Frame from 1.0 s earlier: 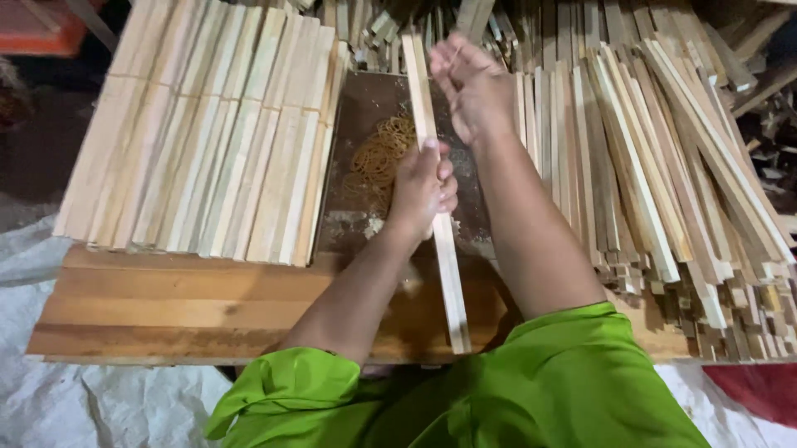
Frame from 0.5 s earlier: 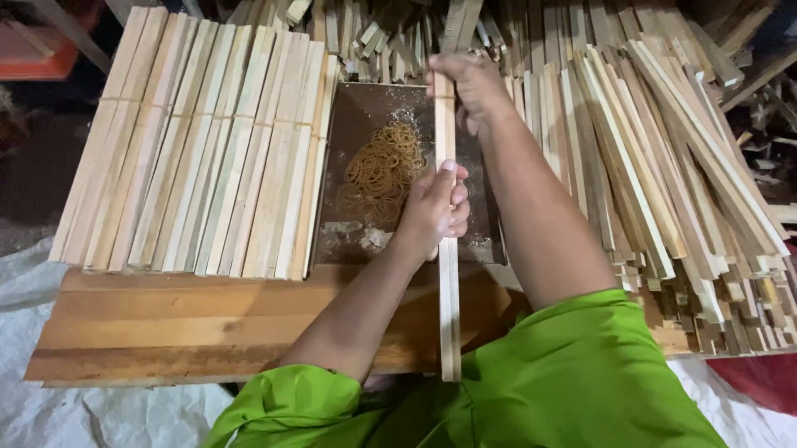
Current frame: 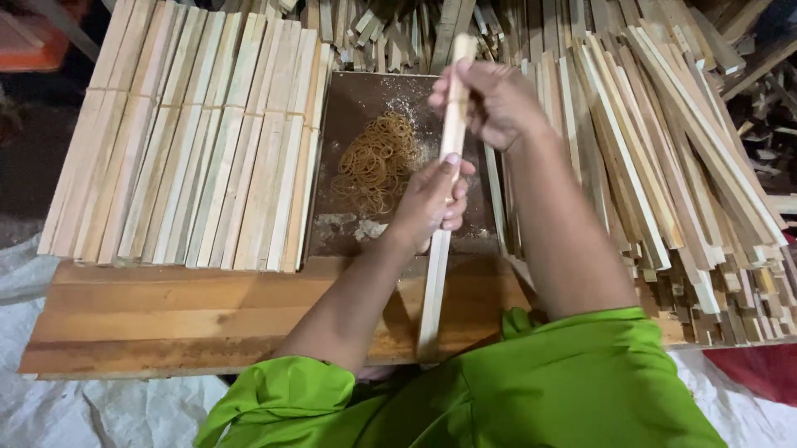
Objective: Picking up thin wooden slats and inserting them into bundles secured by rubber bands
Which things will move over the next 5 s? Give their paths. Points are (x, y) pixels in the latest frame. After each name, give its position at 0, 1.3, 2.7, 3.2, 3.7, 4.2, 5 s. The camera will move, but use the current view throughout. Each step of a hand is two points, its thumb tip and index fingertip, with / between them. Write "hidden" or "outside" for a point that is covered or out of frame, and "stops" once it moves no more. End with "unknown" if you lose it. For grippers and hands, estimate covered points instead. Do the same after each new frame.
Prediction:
rubber-banded bundle of wooden slats: (446, 193) (492, 146) (260, 148) (135, 142) (147, 135) hidden hidden
pale greenish wooden slat: (492, 174) (492, 174) (492, 174) (492, 174) (492, 174) (492, 174) (459, 156)
left hand: (453, 161)/(474, 177) (479, 183)/(490, 204) (251, 254)/(229, 232) (131, 233)/(117, 226) (155, 222)/(137, 224) (463, 254)/(462, 249) (470, 207)/(469, 203)
right hand: (468, 62)/(456, 67) (530, 95)/(478, 112) (276, 90)/(277, 92) (153, 99)/(182, 104) (176, 68)/(191, 82) (469, 219)/(498, 217) (474, 258)/(486, 243)

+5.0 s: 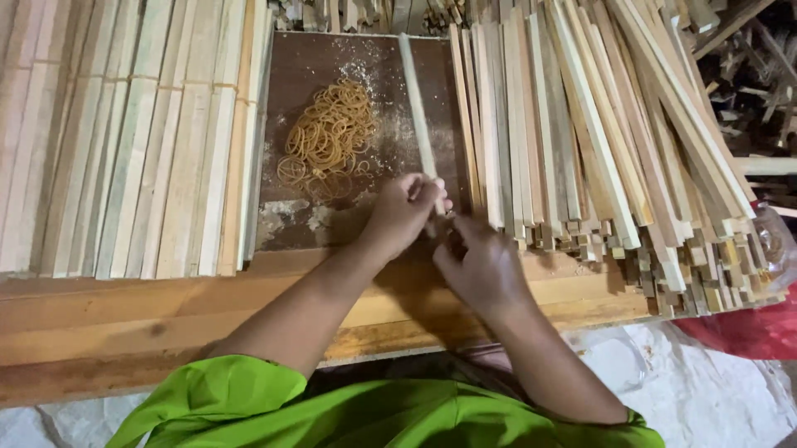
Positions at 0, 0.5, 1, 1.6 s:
pale greenish wooden slat: (420, 127) (429, 145) (428, 134) (413, 136)
cream wooden slat: hidden hidden (444, 134) (425, 136)
left hand: (432, 185)/(432, 179) (441, 185)/(440, 177) (443, 179)/(445, 169) (434, 158)/(441, 150)
right hand: (436, 243)/(449, 225) (496, 234)/(505, 226) (467, 252)/(469, 237) (431, 262)/(441, 240)

